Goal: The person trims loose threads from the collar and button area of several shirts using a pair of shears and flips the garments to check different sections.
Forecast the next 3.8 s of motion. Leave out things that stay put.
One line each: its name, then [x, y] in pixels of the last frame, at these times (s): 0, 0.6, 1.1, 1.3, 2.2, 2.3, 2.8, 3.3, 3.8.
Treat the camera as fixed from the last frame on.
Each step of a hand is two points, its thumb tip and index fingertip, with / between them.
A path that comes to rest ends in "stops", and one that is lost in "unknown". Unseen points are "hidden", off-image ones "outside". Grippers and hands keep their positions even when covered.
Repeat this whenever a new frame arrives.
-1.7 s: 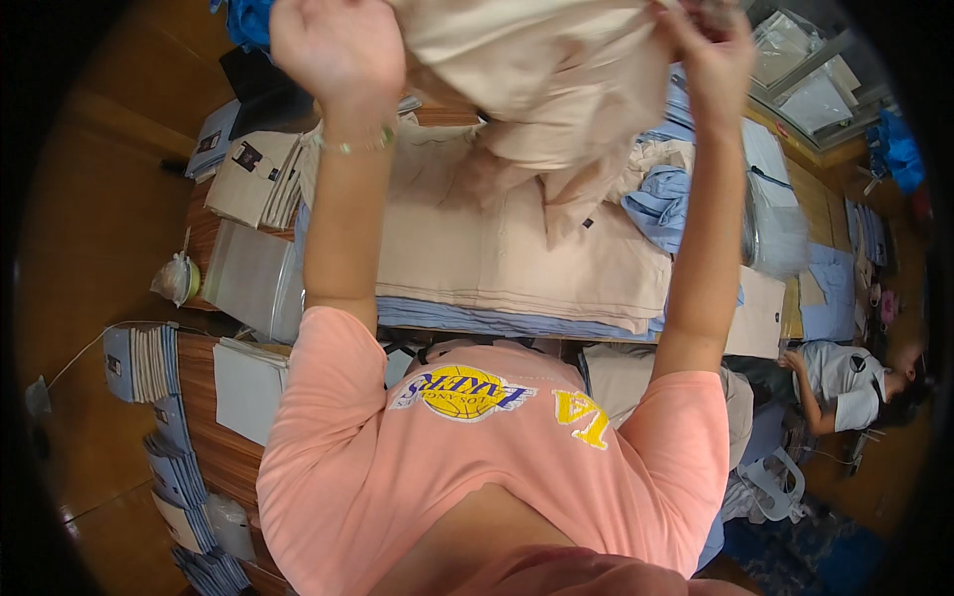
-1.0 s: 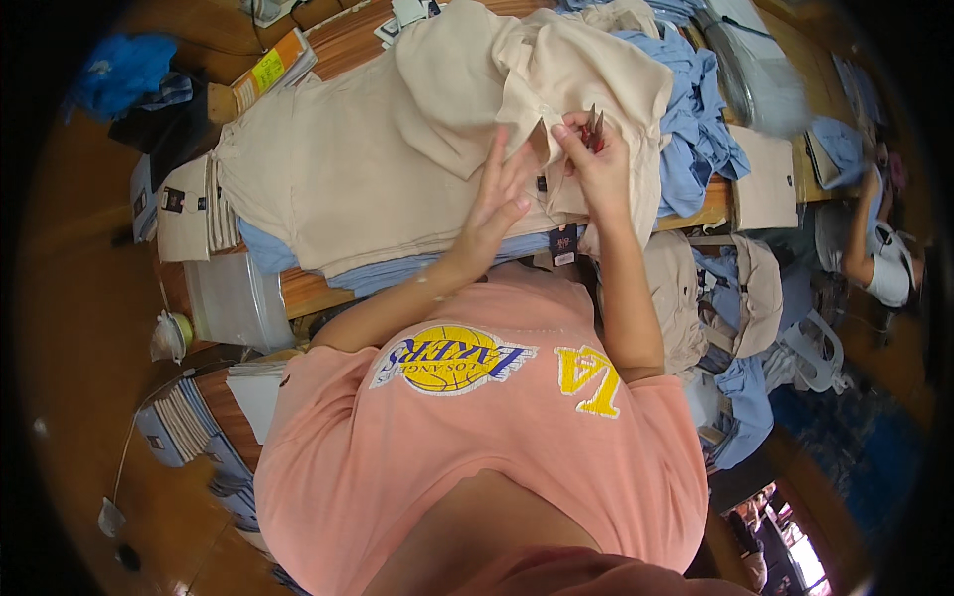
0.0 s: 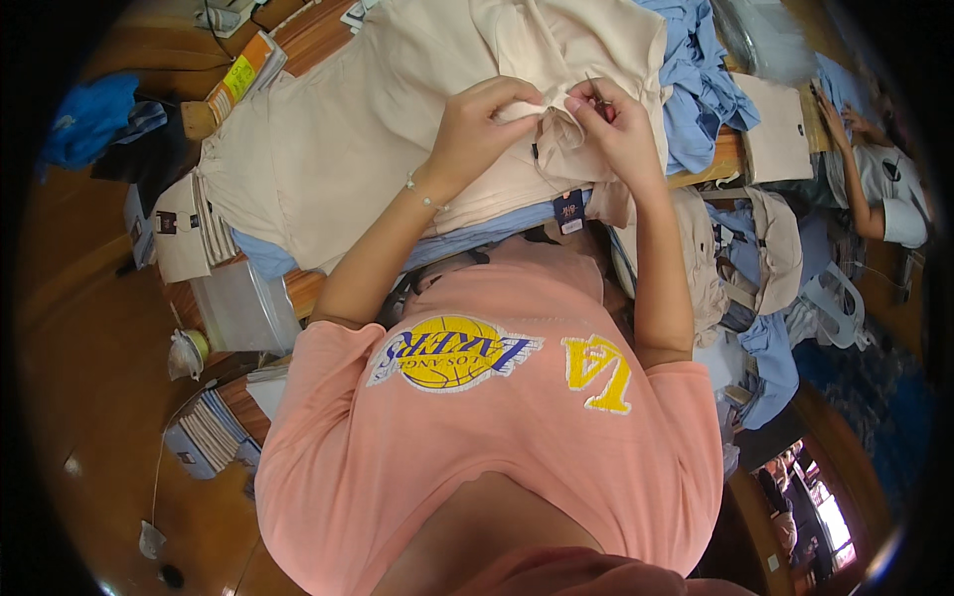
cream button-up shirt: [540, 63] [542, 107] stops
red-handled thread shears: [601, 103] [554, 208] [546, 193] [547, 193] [547, 195] [547, 194] [544, 195] [544, 195] [561, 198]
left hand: [532, 123]/[532, 106] [529, 157]/[527, 151] [528, 160]/[526, 154] [530, 161]/[528, 155] [534, 160]/[531, 157] [534, 160]/[530, 156] [530, 160]/[529, 156] [529, 159]/[528, 156] [521, 155]/[523, 149]
right hand: [568, 104]/[572, 101] [562, 180]/[541, 182] [551, 161]/[543, 165] [551, 161]/[544, 167] [554, 158]/[546, 167] [552, 161]/[547, 165] [551, 161]/[544, 166] [549, 162]/[544, 166] [559, 165]/[553, 173]

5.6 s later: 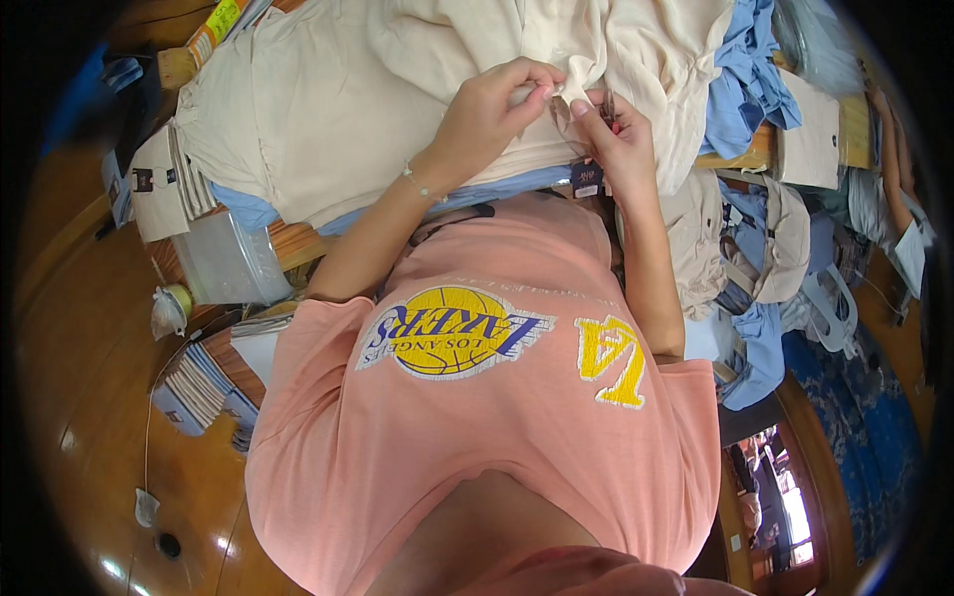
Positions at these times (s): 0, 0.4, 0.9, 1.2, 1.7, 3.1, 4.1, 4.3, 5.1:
cream button-up shirt: [571, 52] [574, 44] [572, 32] [570, 30] [573, 31] [572, 31] [578, 35] stops
red-handled thread shears: [608, 113] [634, 85] [616, 90] [615, 88] [631, 82] [601, 103] [606, 106] stops
left hand: [544, 95]/[548, 84] [572, 154]/[575, 146] [557, 84]/[561, 73] [549, 79]/[550, 68] [553, 81]/[546, 63] [566, 71]/[569, 65] [567, 80]/[575, 69] stops
right hand: [576, 103]/[571, 102] [597, 76]/[598, 76] [578, 82]/[577, 83] [577, 78]/[575, 77] [593, 73]/[591, 72] [590, 109]/[617, 109] stops

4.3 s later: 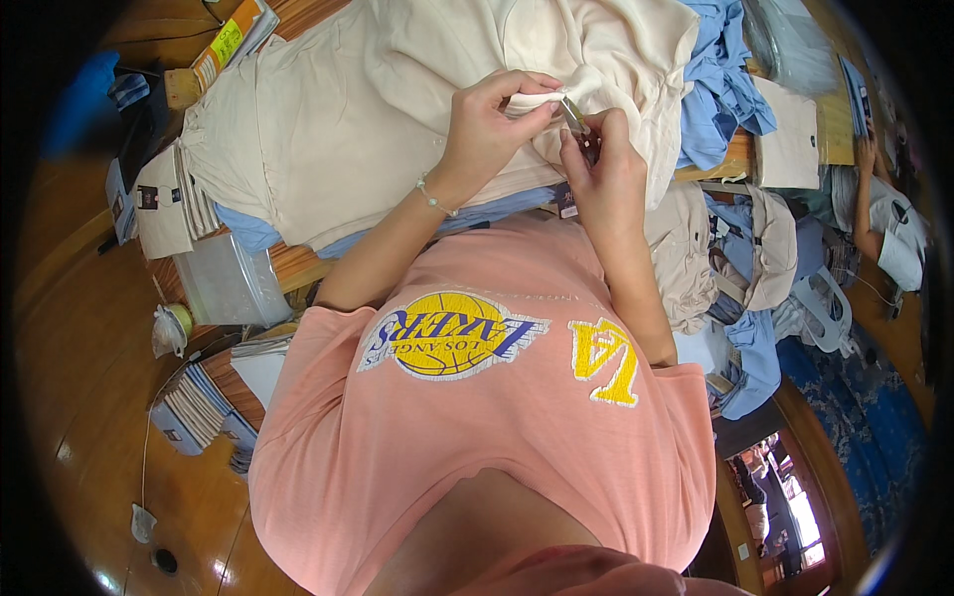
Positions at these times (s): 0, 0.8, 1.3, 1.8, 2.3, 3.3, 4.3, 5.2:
cream button-up shirt: [555, 63] [554, 66] [557, 67] [557, 60] [556, 59] [571, 60] [585, 46] [579, 46]
red-handled thread shears: [581, 128] [581, 132] [584, 135] [600, 128] [612, 120] [620, 92] [630, 83] [628, 84]
left hand: [544, 105]/[550, 95] [543, 109]/[549, 99] [546, 110]/[550, 102] [544, 108]/[549, 93] [535, 111]/[542, 95] [582, 70]/[581, 82] [588, 47]/[588, 51] [591, 47]/[586, 51]
right hand: [567, 134]/[592, 131] [566, 137]/[591, 132] [571, 138]/[595, 136] [562, 116]/[571, 115] [575, 105]/[581, 98] [595, 80]/[595, 64] [585, 67]/[585, 66] [584, 67]/[583, 64]

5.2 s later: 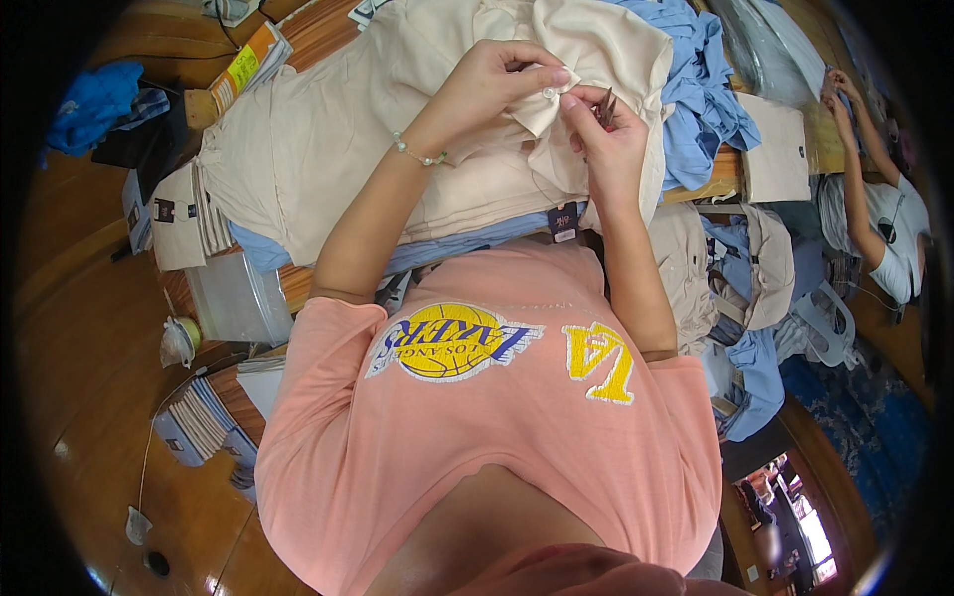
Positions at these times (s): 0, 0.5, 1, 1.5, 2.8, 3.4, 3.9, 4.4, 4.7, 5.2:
cream button-up shirt: [559, 77] [560, 81] [554, 78] [557, 84] [557, 87] [557, 84] [553, 82] [532, 84] stops
red-handled thread shears: [605, 110] [603, 108] [598, 113] [592, 123] [588, 128] [593, 134] [588, 125] [571, 149] stops
left hand: [568, 78]/[565, 82] [572, 82]/[567, 86] [560, 74]/[560, 83] [567, 75]/[565, 79] [571, 77]/[568, 86] [562, 74]/[562, 80] [538, 71]/[533, 69] [512, 124]/[521, 122] [516, 119]/[521, 114] [508, 119]/[521, 130]
right hand: [564, 97]/[564, 94] [568, 101]/[566, 100] [575, 116]/[590, 100] [579, 122]/[592, 110] [570, 124]/[583, 113] [562, 131]/[574, 112] [546, 122]/[552, 123] [533, 145]/[536, 137] [539, 148]/[542, 123] [543, 142]/[559, 123]

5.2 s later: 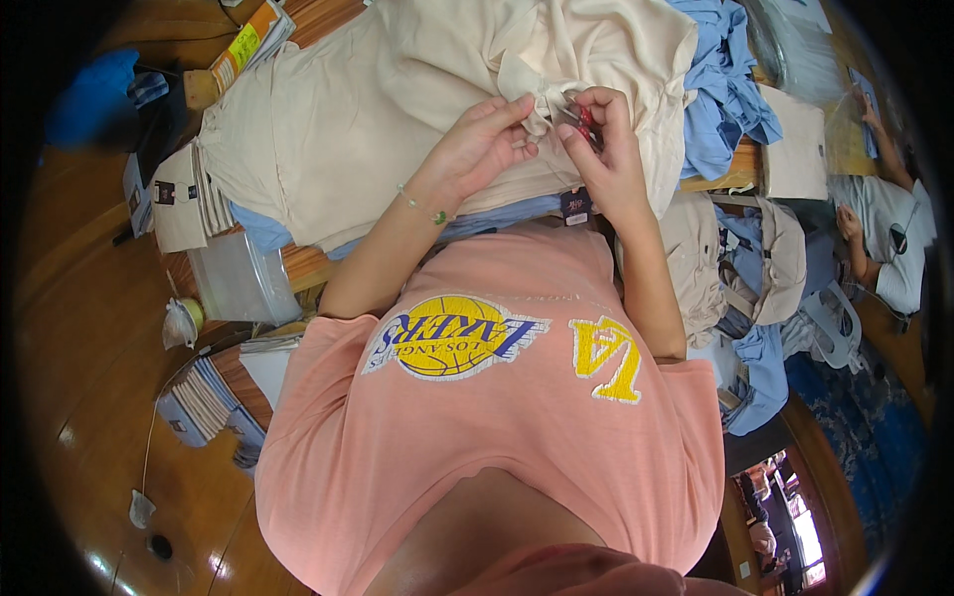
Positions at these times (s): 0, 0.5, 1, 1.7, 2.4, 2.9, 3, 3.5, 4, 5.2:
red-handled thread shears: [584, 125] [577, 131] [578, 132] [589, 128] [607, 138] [587, 135] stops
left hand: [521, 97]/[534, 108] [536, 103]/[531, 116] [534, 104]/[530, 118] [536, 98]/[535, 114] [538, 106]/[540, 117] [548, 113]/[556, 102] [549, 114]/[557, 103] stops
right hand: [558, 122]/[576, 103] [565, 133]/[580, 118] [565, 135]/[578, 123] [565, 124]/[581, 108] [576, 125]/[575, 118] [570, 137]/[583, 125] [570, 137]/[582, 125] [568, 139]/[583, 126] [567, 139]/[579, 132] [568, 139]/[578, 133]

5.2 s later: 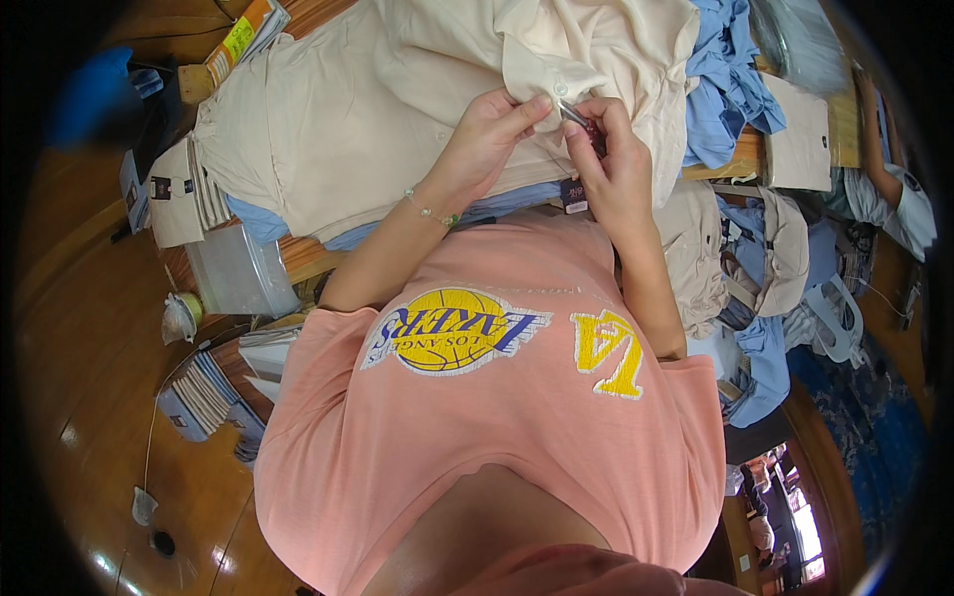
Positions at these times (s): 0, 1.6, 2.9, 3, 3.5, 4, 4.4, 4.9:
red-handled thread shears: [584, 125] [743, 172] [613, 144] [612, 145] [610, 141] [608, 136] [602, 168] [590, 146]
left hand: [545, 97]/[558, 95] [545, 125]/[549, 116] [560, 135]/[561, 123] [556, 131]/[556, 122] [558, 131]/[559, 114] [556, 127]/[556, 118] [549, 113]/[553, 108] [553, 113]/[551, 79]
right hand: [567, 124]/[578, 118] [716, 149]/[718, 143] [575, 141]/[574, 143] [575, 140]/[573, 142] [573, 137]/[572, 140] [571, 135]/[569, 136] [572, 158]/[577, 156] [570, 147]/[585, 128]

